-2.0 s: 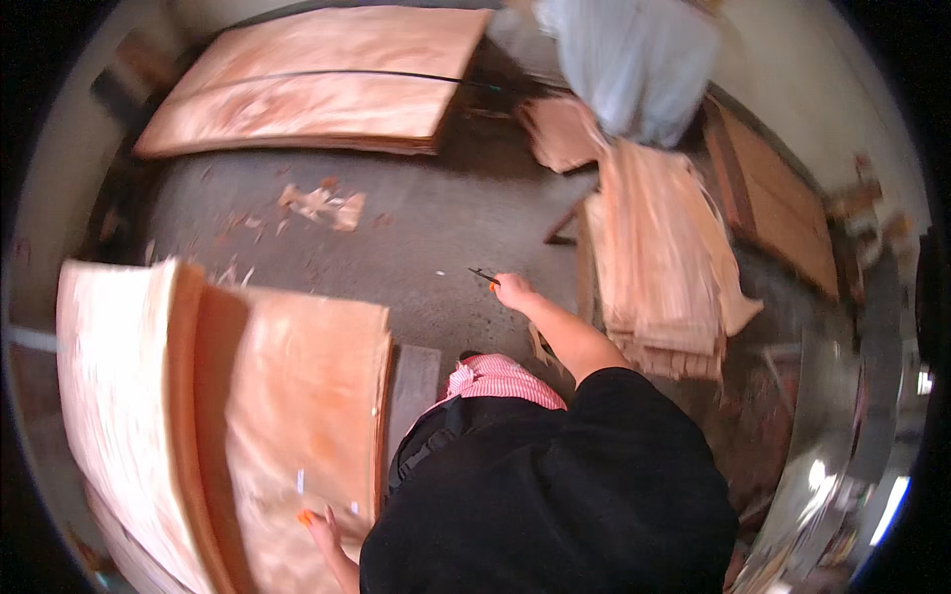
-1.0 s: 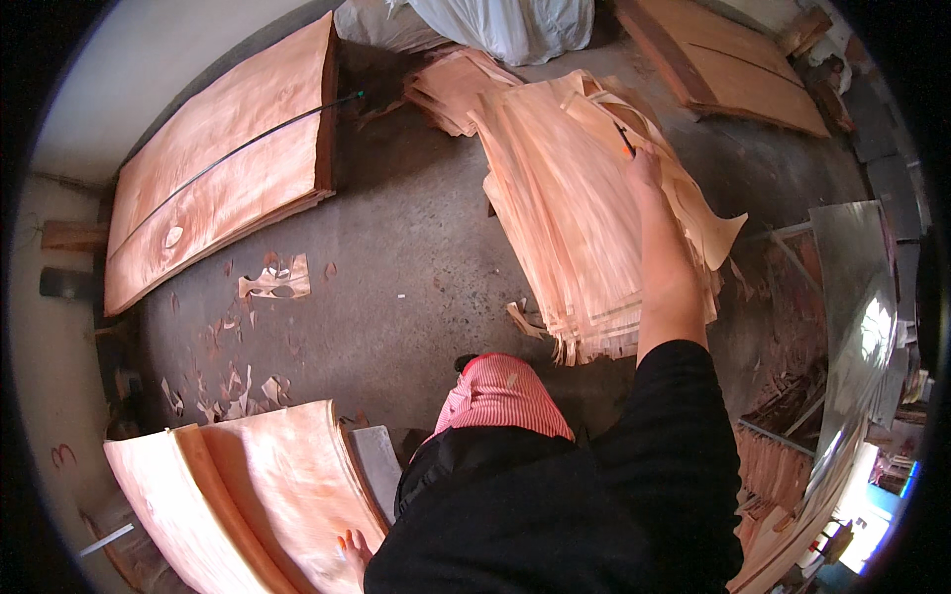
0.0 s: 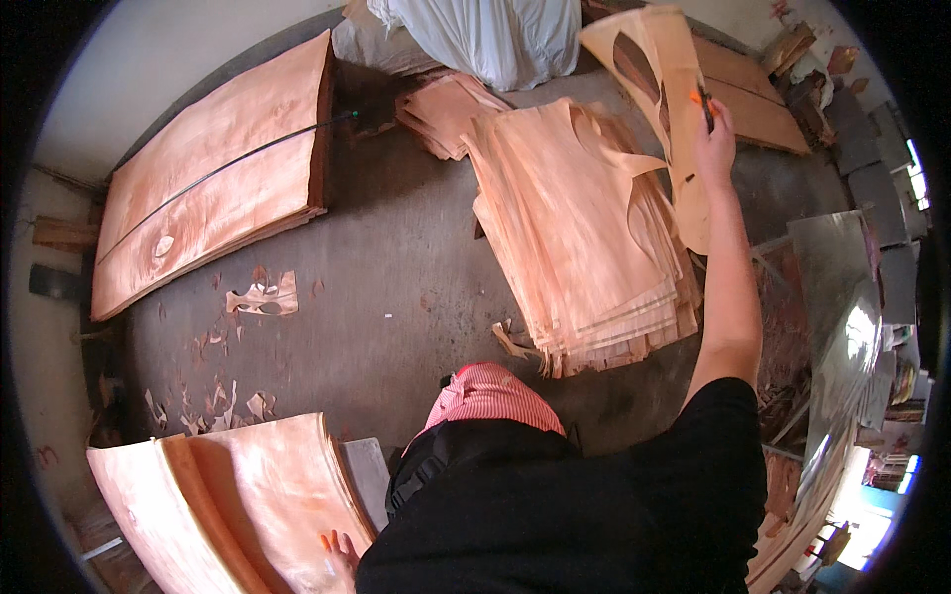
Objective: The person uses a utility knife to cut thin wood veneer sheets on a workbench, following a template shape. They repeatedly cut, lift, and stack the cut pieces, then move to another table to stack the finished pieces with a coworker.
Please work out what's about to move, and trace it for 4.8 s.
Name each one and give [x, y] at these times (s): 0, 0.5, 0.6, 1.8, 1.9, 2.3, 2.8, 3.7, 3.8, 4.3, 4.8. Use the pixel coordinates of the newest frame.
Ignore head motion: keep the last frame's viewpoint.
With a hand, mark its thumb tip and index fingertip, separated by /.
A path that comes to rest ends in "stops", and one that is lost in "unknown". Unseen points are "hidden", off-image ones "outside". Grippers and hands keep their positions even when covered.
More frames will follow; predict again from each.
black utility knife: [706, 108] [548, 12] [410, 48] [275, 515] [262, 499] [225, 360] [208, 407] [169, 402] [174, 409] [162, 430] [155, 407]
veneer scrap with oval cutouts: [669, 119] [482, 122] [319, 166] [275, 587] [281, 573] [354, 590] outside [240, 578] [229, 567] [204, 539] [202, 539]
left hand: [339, 536]/[335, 531] [355, 521]/[340, 513] [360, 523]/[346, 515] [308, 542]/[306, 535] [309, 553]/[308, 547] outside [344, 589]/[356, 585] [293, 531]/[303, 531] [284, 528]/[292, 528] [258, 506]/[264, 505] [258, 515]/[266, 512]
right hand: [700, 109]/[706, 101] [520, 40]/[517, 42] [395, 80]/[390, 79] [280, 516]/[275, 532] [268, 502]/[264, 519] [235, 367]/[239, 377] [217, 409]/[223, 418] [154, 415]/[169, 416] [161, 427]/[172, 423] [164, 443]/[166, 437] [150, 422]/[159, 422]

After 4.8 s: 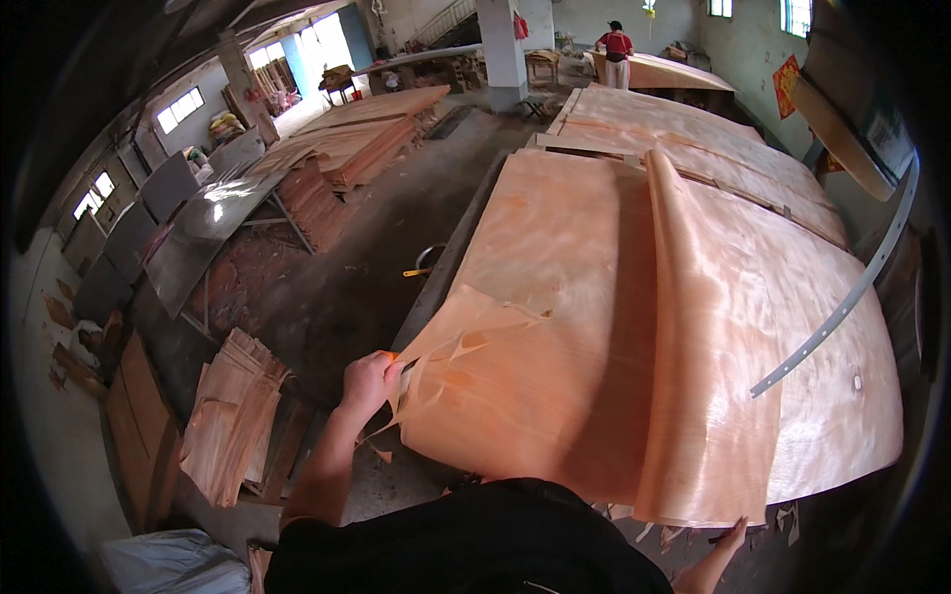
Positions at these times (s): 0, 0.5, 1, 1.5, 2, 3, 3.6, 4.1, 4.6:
black utility knife: [731, 535] [730, 525] [727, 511] [645, 467] [659, 409] [680, 351] [639, 333] [635, 358] [616, 321]
veneer scrap with oval cutouts: [446, 349] [400, 296] [473, 241] [534, 355] [542, 350] [553, 325] [538, 321] [528, 327] [537, 317]
left hand: [400, 364]/[392, 365] [359, 259]/[356, 264] [479, 271]/[489, 257] [532, 414]/[542, 401] [532, 337]/[537, 312] [490, 318]/[485, 294] [478, 288]/[477, 276] [541, 334]/[539, 305] [547, 304]/[541, 282]
right hand: [748, 517]/[740, 514] [763, 547]/[761, 542] [748, 481]/[750, 474] [637, 458]/[633, 454] [648, 414]/[647, 422] [665, 352]/[669, 352] [628, 338]/[634, 339] [623, 359]/[626, 356] [610, 328]/[615, 314]

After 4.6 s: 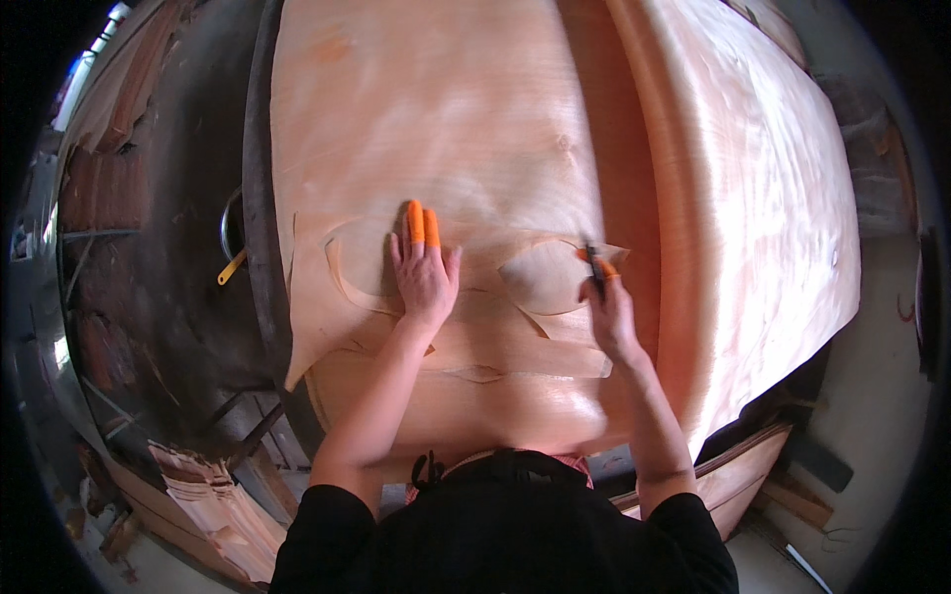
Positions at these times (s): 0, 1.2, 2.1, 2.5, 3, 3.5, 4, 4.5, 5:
black utility knife: [596, 269] [530, 235] [507, 231] [537, 265] [533, 208] [506, 217] stops
veneer scrap with oval cutouts: [453, 300] [438, 305] [435, 303] [439, 304] [438, 302] [441, 303] [435, 319] [466, 357] [465, 325]
left hand: [456, 252]/[430, 216] [468, 242]/[426, 207] [472, 243]/[429, 205] [473, 240]/[429, 204] [471, 241]/[427, 204] [467, 247]/[432, 205] [456, 343]/[451, 339] [494, 387]/[473, 382] [482, 286]/[468, 239]
right hand: [589, 285]/[592, 254] [568, 235]/[559, 237] [554, 241]/[542, 233] [558, 293]/[555, 274] [539, 229]/[545, 189] [503, 241]/[520, 232] stops

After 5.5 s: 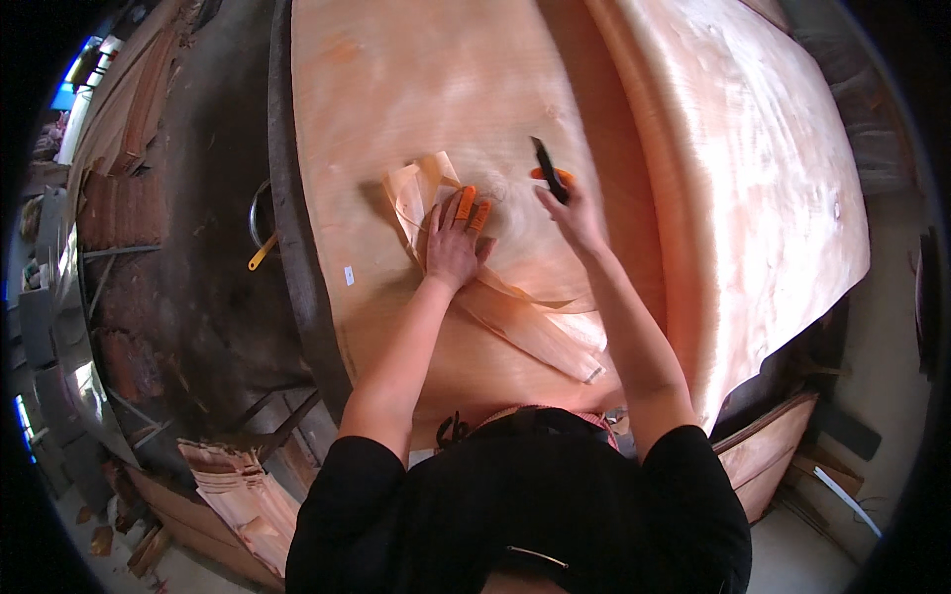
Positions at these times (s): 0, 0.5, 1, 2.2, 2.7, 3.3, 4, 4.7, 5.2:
black utility knife: [548, 171] [776, 437] [823, 497] [792, 340] [688, 298] [536, 189] [548, 202] [518, 185] [513, 182]
long white perforated tape strip: [848, 500] [848, 500] [859, 530] hidden hidden hidden hidden hidden hidden
small white tape piece: hidden hidden hidden hidden [656, 279] [528, 199] [522, 198] [510, 204] hidden
right hand: [542, 193]/[543, 183] [793, 415]/[799, 397] [845, 488]/[857, 458] [809, 320]/[809, 294] [667, 297]/[665, 296] [532, 205]/[531, 192] [531, 203]/[530, 202] [512, 201]/[522, 198] [513, 199]/[528, 193]

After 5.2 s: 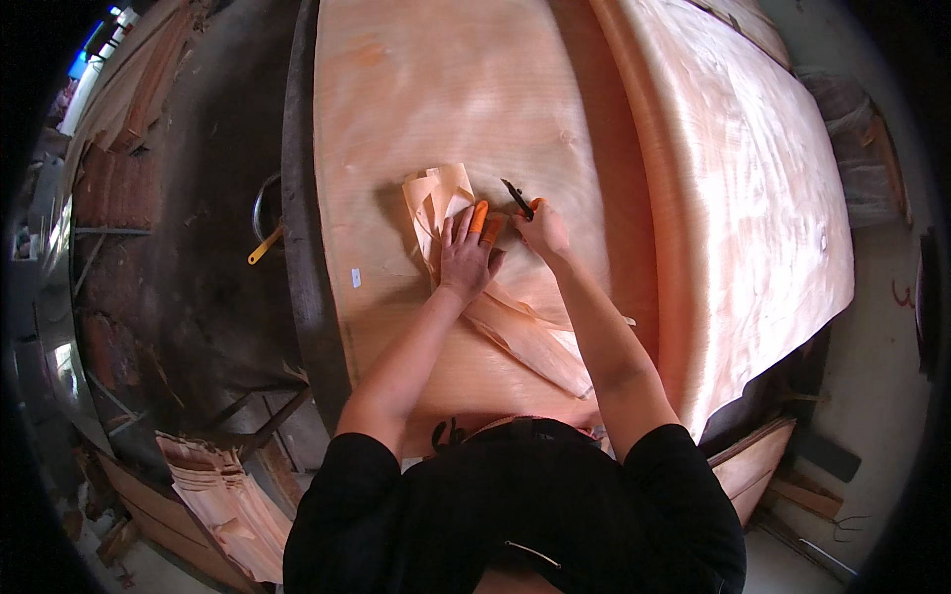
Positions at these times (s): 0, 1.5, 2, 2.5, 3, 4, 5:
black utility knife: [519, 200] [532, 212] [556, 203] [504, 196] [540, 216] [608, 408] [495, 449]
veneer scrap with oval cutouts: [490, 294] [503, 277] [495, 283] [492, 284] [500, 282] [408, 394] [234, 495]
left hand: [503, 254]/[497, 219] [516, 261]/[501, 217] [500, 258]/[490, 220] [492, 255]/[481, 219] [493, 265]/[496, 232] [360, 412]/[358, 400] [225, 513]/[227, 511]
right hand: [518, 217]/[532, 212] [528, 220]/[542, 222] [549, 221]/[547, 212] [497, 214]/[504, 208] [531, 232]/[535, 235] [588, 414]/[587, 401] [491, 461]/[491, 446]

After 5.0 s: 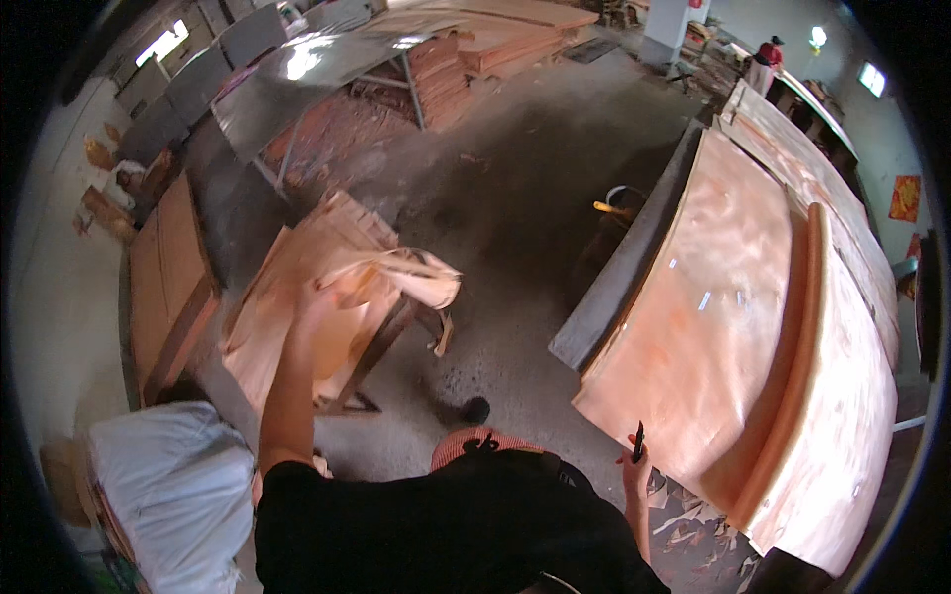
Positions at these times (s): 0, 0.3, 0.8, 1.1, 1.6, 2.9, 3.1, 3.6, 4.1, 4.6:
black utility knife: [637, 441] [593, 388] [578, 404] [580, 420] [610, 461] [630, 467] [650, 459] [670, 452] [639, 437] [647, 439]
veneer scrap with oval cutouts: [379, 282] [281, 247] [498, 228] stops
large flat veneer sheet: [706, 304] [706, 304] [706, 304] [706, 304] [706, 304] [706, 304] [706, 304] [705, 337] [707, 341] [713, 333]
left hand: [341, 280]/[338, 284] [282, 296]/[264, 289] [442, 423]/[437, 422] [437, 413]/[430, 412] [464, 428]/[454, 427] [531, 364]/[526, 366] [581, 375]/[578, 372] [586, 375]/[576, 378] [580, 398]/[596, 396] [620, 398]/[619, 392]
right hand: [627, 449]/[634, 439] [585, 394]/[596, 377] [573, 414]/[578, 404] [575, 429]/[578, 420] [605, 468]/[606, 461] [625, 456]/[624, 454] [646, 448]/[647, 440] [660, 445]/[658, 443] [632, 436]/[628, 433] [635, 436]/[645, 428]

